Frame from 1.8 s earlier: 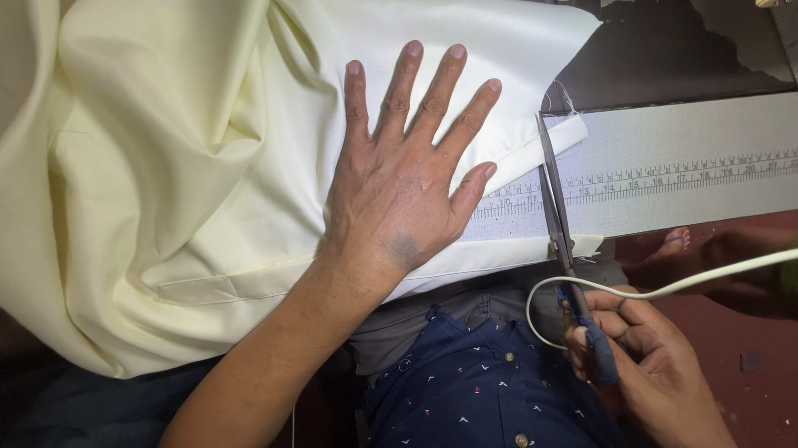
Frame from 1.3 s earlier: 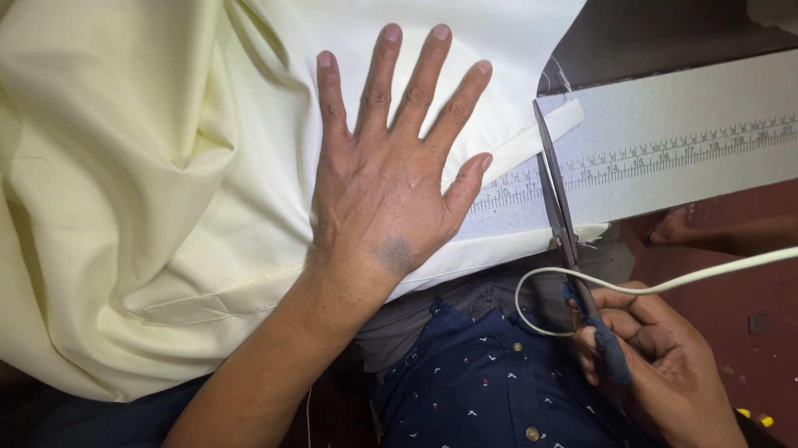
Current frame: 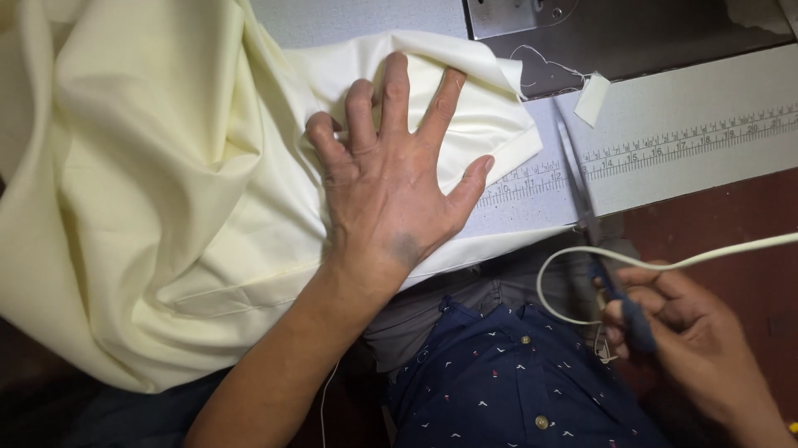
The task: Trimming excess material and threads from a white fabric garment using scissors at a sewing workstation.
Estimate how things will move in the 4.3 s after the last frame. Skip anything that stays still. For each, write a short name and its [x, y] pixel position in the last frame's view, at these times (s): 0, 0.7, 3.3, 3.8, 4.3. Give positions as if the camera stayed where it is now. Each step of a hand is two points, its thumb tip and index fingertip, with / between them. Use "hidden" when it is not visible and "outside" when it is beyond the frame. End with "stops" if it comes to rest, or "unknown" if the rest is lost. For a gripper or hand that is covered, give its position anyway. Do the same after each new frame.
white fabric garment: [231, 180] [237, 186] [274, 162] [285, 145] [272, 171]
large tailor scissors: [591, 234] [763, 80] stops
left hand: [485, 162]/[453, 72] [390, 72]/[375, 12] [477, 169]/[486, 152] [483, 166]/[492, 146] [477, 170]/[493, 154]
right hand: [616, 311]/[610, 284] [562, 210]/[579, 182] unknown

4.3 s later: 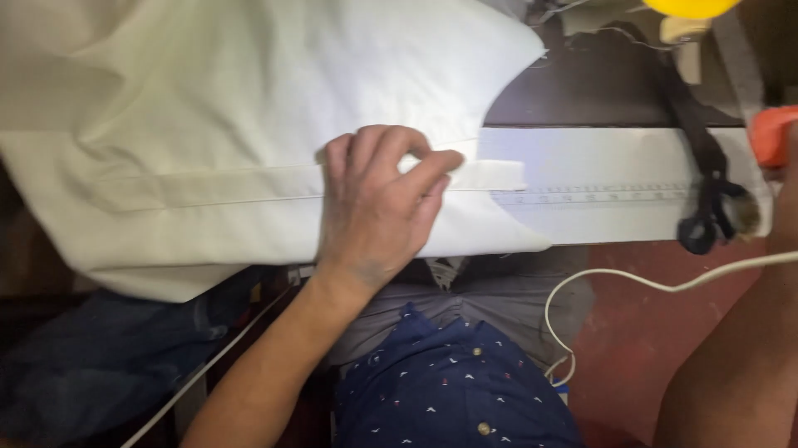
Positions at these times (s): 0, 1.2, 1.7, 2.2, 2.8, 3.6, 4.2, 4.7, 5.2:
white fabric garment: [262, 137] [250, 138] [246, 140] [250, 151] [236, 152] [231, 160] stops
large tailor scissors: [707, 156] [707, 156] [707, 156] [701, 189] [696, 219] [505, 257] stops
orange tailor's chalk: [773, 132] [477, 144] [722, 68] [714, 112] stops
left hand: [443, 176]/[457, 164] [426, 181]/[457, 166] [445, 178]/[445, 169] [460, 186]/[461, 162] [460, 185]/[461, 187] [461, 184]/[464, 186] [462, 188]/[463, 187] [460, 185]/[461, 189] [456, 188]/[455, 186]
right hand: [770, 128]/[769, 108] [510, 138]/[505, 129] [745, 85]/[730, 94] unknown

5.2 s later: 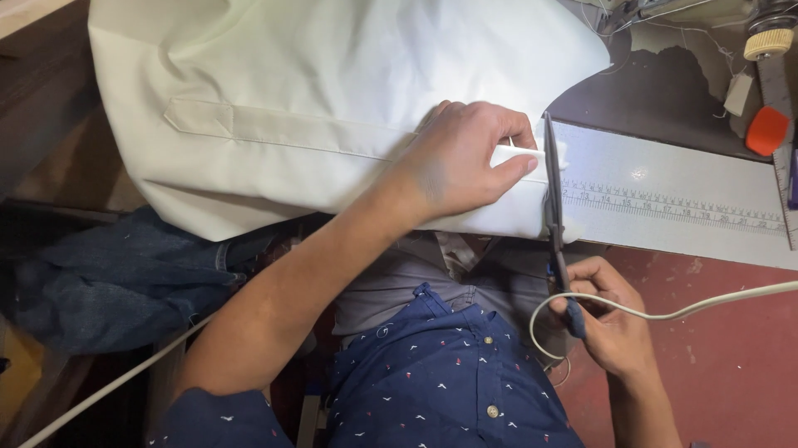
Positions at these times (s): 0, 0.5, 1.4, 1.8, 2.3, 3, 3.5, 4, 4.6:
white fabric garment: [322, 100] [332, 97] [358, 80] [373, 79] [363, 86] [356, 91] [365, 86] stops
large tailor scissors: [555, 230] [654, 224] [736, 190] [736, 190] [700, 182] [682, 235] [570, 241] [642, 213] [570, 243]
wide white fabric scrap: hidden [554, 158] [613, 121] [641, 126] stops
left hand: [531, 159]/[526, 160] [501, 169]/[492, 150] [445, 175]/[431, 98] [449, 172]/[431, 95] [505, 175]/[507, 124] [537, 175]/[526, 178] [535, 177]/[535, 184] [524, 178]/[520, 179] [528, 185]/[530, 188]
right hand: [554, 301]/[564, 288] [653, 286]/[662, 271] [594, 173]/[601, 137] [562, 166]/[544, 138] [681, 196]/[685, 168] [694, 296]/[704, 269] [573, 311]/[584, 277] [642, 277]/[654, 246] [575, 310]/[586, 275]

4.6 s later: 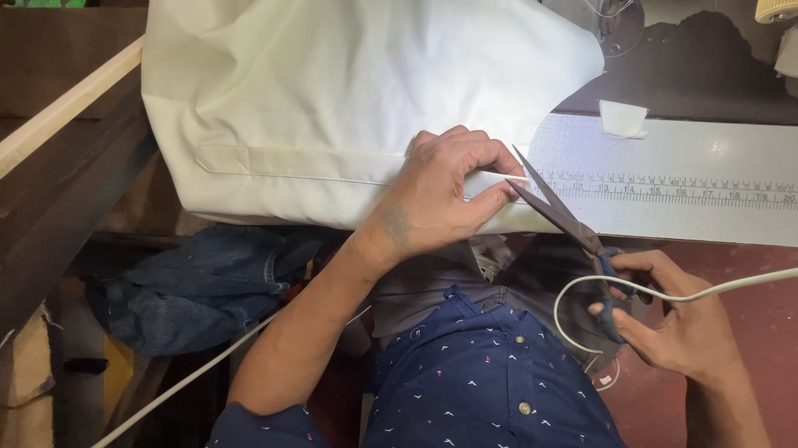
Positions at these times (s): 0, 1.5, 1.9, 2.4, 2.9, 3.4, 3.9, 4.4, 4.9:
white fabric garment: [347, 112] [344, 113] [343, 112] [344, 113] [342, 117] [348, 90] [349, 59] [362, 50] [357, 48]
large tailor scissors: [587, 239] [570, 237] [569, 238] [566, 241] [642, 224] [782, 132] outside stops
left hand: [516, 186]/[518, 189] [506, 176]/[517, 178] [509, 175]/[519, 176] [515, 176]/[512, 177] [482, 149]/[475, 84] [502, 77]/[517, 16] outside [589, 13]/[583, 35] unknown
right hand: [601, 310]/[612, 271] [582, 307]/[593, 268] [583, 307]/[588, 271] [576, 307]/[579, 278] [663, 291]/[668, 270] outside [554, 142]/[566, 89] [544, 140]/[560, 103] [557, 135]/[577, 95]

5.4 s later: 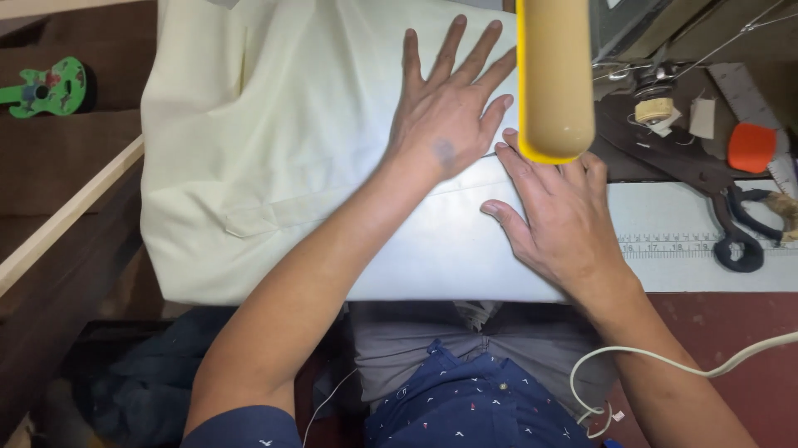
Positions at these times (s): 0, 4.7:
white fabric garment: [337, 149] [326, 134]
left hand: [505, 97]/[518, 47] [495, 154]/[514, 105]

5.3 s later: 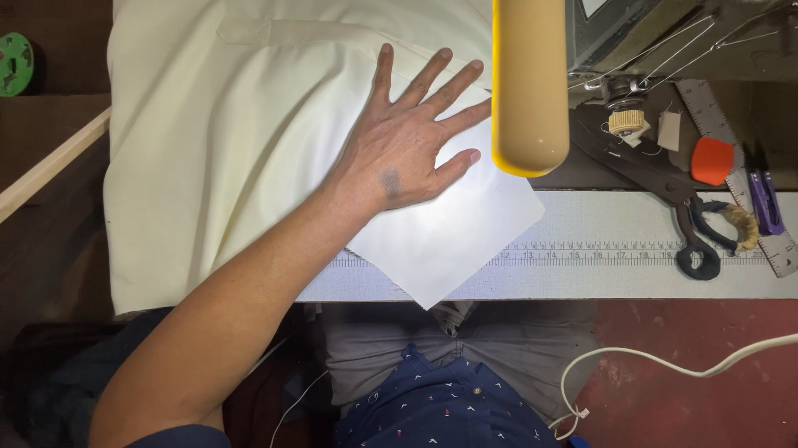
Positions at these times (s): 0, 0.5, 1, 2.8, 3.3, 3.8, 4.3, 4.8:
white fabric garment: [299, 124] [293, 132] [292, 139] [292, 127] [236, 148] [260, 195] [248, 206] [249, 211]
large tailor scissors: [676, 189] [676, 189] [676, 189] [676, 189] [676, 189] [644, 229] [391, 328] [357, 319]
left hand: [476, 155]/[496, 104] [470, 168]/[493, 143] [471, 170]/[501, 135] [486, 139]/[490, 67] [361, 146]/[332, 75] [390, 241]/[361, 176] [392, 254]/[358, 186] [397, 252]/[359, 185]

